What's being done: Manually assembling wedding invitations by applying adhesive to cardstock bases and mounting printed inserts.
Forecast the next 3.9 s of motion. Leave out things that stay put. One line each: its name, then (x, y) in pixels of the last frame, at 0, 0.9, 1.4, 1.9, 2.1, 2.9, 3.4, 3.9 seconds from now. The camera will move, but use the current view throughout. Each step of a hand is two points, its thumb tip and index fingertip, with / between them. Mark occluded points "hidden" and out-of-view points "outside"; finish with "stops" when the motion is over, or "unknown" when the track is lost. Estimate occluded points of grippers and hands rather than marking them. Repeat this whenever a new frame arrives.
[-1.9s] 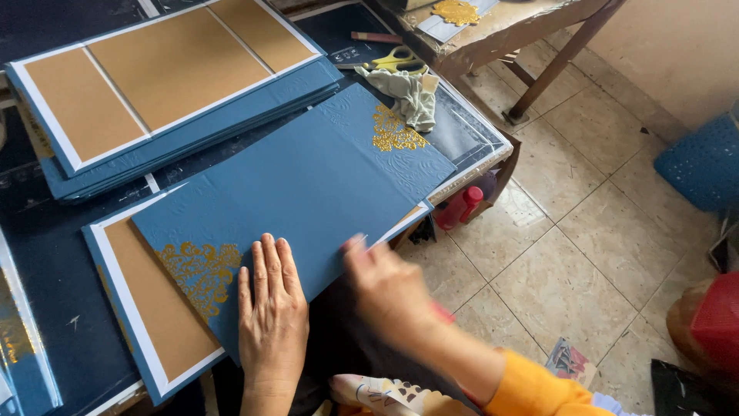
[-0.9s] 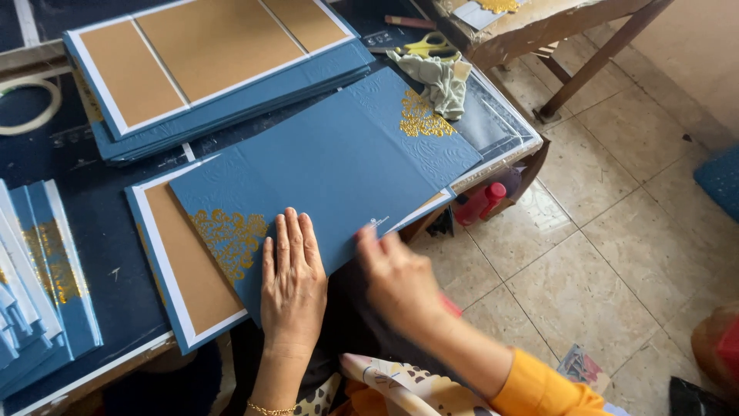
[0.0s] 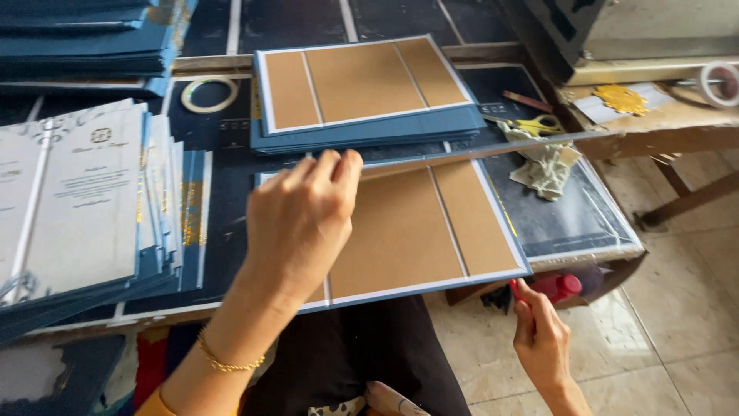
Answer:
blue invitation cover with gold ornaments: (421, 159) (396, 224) (404, 204) (337, 41) (368, 41) (387, 105) (369, 68) (369, 68)
red pen-like tool: (520, 294) (495, 336) (485, 338) (485, 344) (483, 345) (443, 330) (472, 292) (482, 242)
left hand: (318, 173)/(344, 171) (353, 275)/(355, 273) (366, 224)/(369, 218) outside (376, 87)/(378, 100) (387, 149)/(398, 147) (327, 219)/(341, 220) (95, 415)/outside
right hand: (525, 305)/(519, 286) (479, 321)/(467, 305) (468, 325)/(454, 308) (459, 334)/(451, 313) (454, 334)/(447, 312) (446, 330)/(431, 315) (452, 281)/(437, 265) (454, 218)/(450, 204)

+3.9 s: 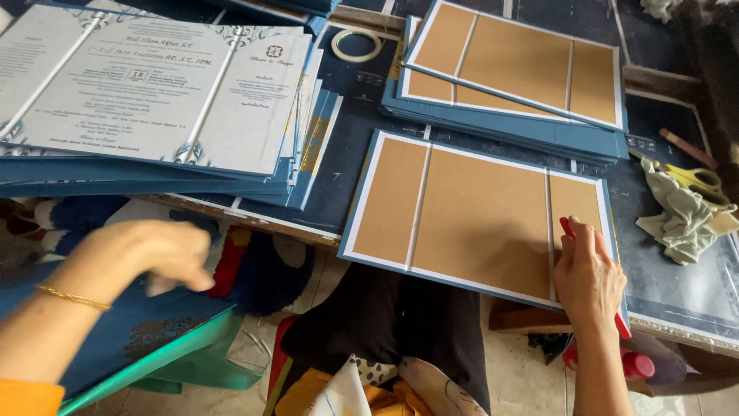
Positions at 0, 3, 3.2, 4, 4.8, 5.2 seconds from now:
blue invitation cover with gold ornaments: hidden hidden hidden (468, 245) (478, 236) (507, 231)
red pen-like tool: (595, 277) (611, 283) (657, 317) (652, 367) (650, 344) (557, 309)
right hand: (570, 242)/(572, 227) (581, 245)/(585, 227) (630, 270)/(636, 253) (651, 348)/(635, 347) (647, 341)/(638, 338) (519, 283)/(507, 258)

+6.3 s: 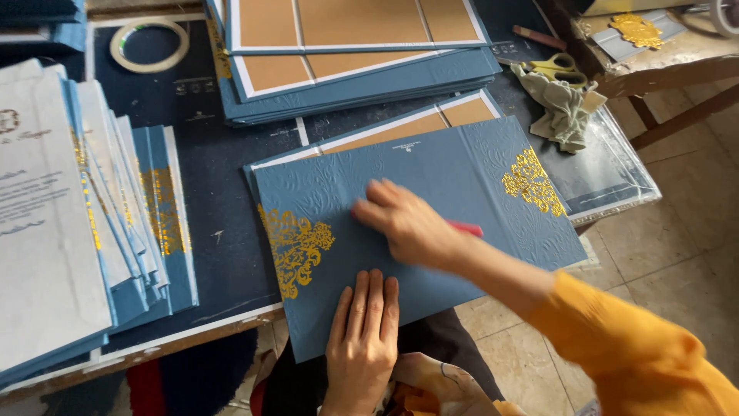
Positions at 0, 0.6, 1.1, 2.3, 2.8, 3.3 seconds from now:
blue invitation cover with gold ornaments: (421, 225) (423, 227) (424, 232) (437, 231) (298, 345) outside
red pen-like tool: (439, 223) (448, 241) (425, 210) (698, 277) (658, 293) (596, 319)
left hand: (389, 309)/(392, 280) (387, 311)/(392, 281) (392, 309)/(396, 282) (399, 290)/(412, 278) unknown
right hand: (389, 224)/(364, 216) (401, 240)/(372, 230) (403, 206)/(384, 199) (615, 249)/(638, 212) unknown

